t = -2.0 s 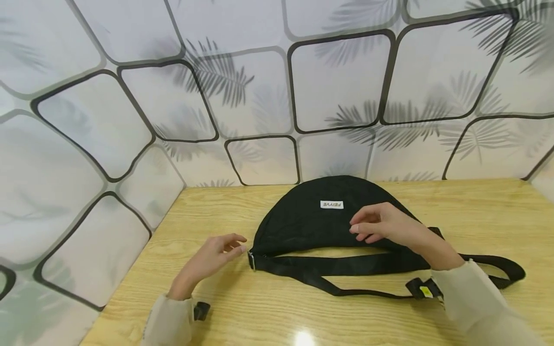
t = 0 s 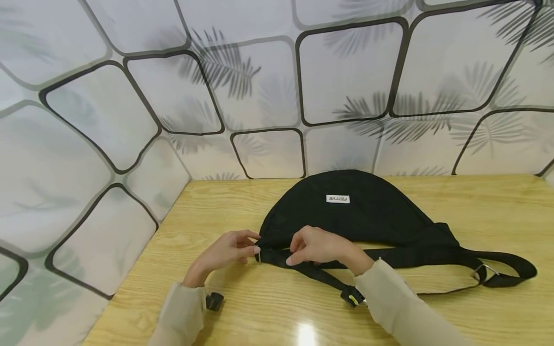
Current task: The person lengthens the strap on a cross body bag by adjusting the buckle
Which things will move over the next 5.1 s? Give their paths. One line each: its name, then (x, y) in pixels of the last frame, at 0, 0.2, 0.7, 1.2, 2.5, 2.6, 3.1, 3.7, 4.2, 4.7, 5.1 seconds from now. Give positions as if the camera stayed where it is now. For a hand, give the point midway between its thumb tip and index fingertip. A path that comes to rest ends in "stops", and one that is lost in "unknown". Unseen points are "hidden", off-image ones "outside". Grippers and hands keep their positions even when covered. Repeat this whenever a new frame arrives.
left hand: (261, 243) (261, 242) (265, 237) (268, 241) (272, 235) (273, 237) (273, 235) (276, 238) (276, 239) (276, 237) (278, 241)
right hand: (289, 258) (290, 258) (300, 248) (293, 244) (280, 237) (279, 237) (286, 240) (282, 243) (288, 244) (297, 248) (287, 243)

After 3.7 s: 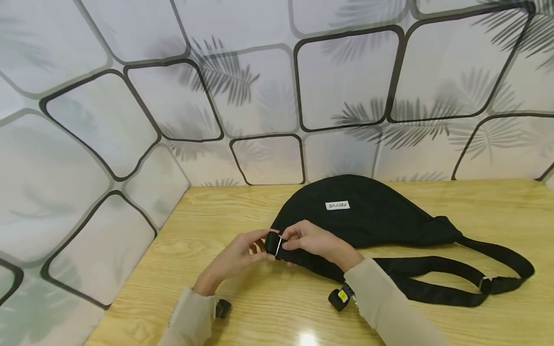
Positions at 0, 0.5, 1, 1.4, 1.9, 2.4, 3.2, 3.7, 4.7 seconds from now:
right hand: (282, 249) (288, 250) (296, 254) (287, 249) (279, 239) (269, 244) (272, 246) (274, 245) (297, 239)

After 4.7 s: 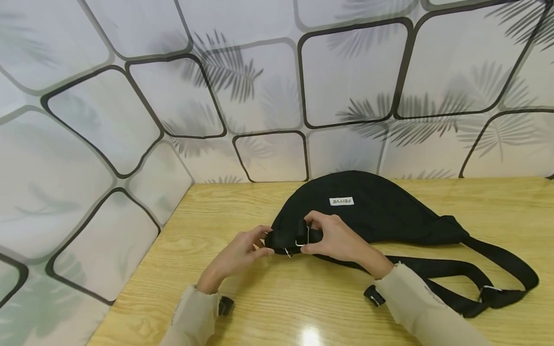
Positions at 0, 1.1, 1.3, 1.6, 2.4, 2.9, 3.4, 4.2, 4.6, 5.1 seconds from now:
left hand: (274, 241) (271, 239) (280, 233) (304, 235) (320, 237) (320, 240) (319, 237) (323, 232) (329, 237) (324, 234)
right hand: (301, 237) (323, 234) (322, 235) (322, 235) (321, 237) (326, 237) (340, 238) (337, 234) (330, 236) (339, 235)

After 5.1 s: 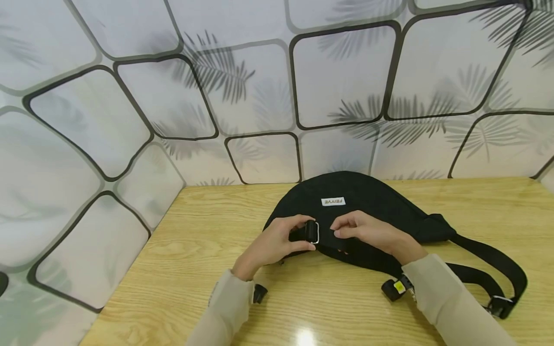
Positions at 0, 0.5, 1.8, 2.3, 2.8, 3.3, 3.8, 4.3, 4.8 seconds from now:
left hand: (316, 234) (320, 242) (318, 244) (320, 244) (312, 251) (313, 245) (312, 242) (310, 238) (306, 239)
right hand: (331, 236) (324, 235) (328, 238) (327, 238) (325, 230) (317, 230) (313, 232) (320, 232) (331, 233)

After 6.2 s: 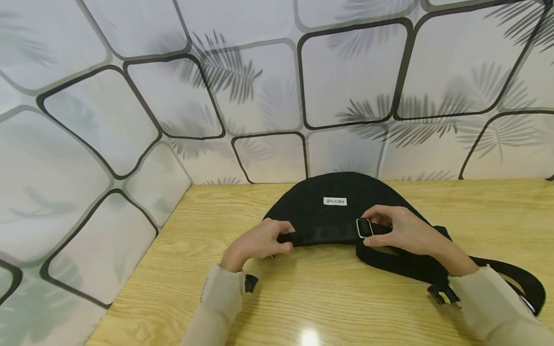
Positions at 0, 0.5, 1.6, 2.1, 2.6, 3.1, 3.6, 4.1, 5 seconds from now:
left hand: (294, 240) (296, 240) (354, 233) (358, 236) (354, 237) (357, 231) (361, 229) (361, 228) (360, 224)
right hand: (361, 230) (364, 230) (361, 229) (360, 230) (370, 231) (376, 231) stops

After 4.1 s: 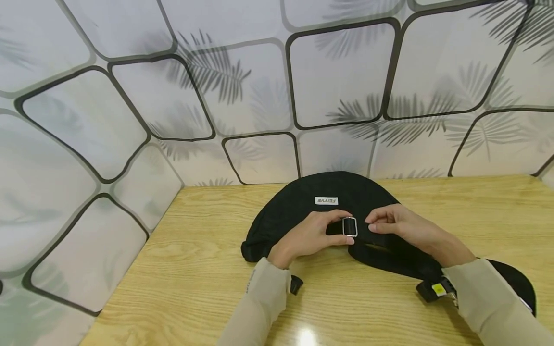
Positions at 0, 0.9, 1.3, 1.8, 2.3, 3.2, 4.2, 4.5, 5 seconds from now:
right hand: (367, 229) (366, 233) (361, 229) (364, 232) (365, 233) (370, 234) (355, 224) (366, 231) (360, 225)

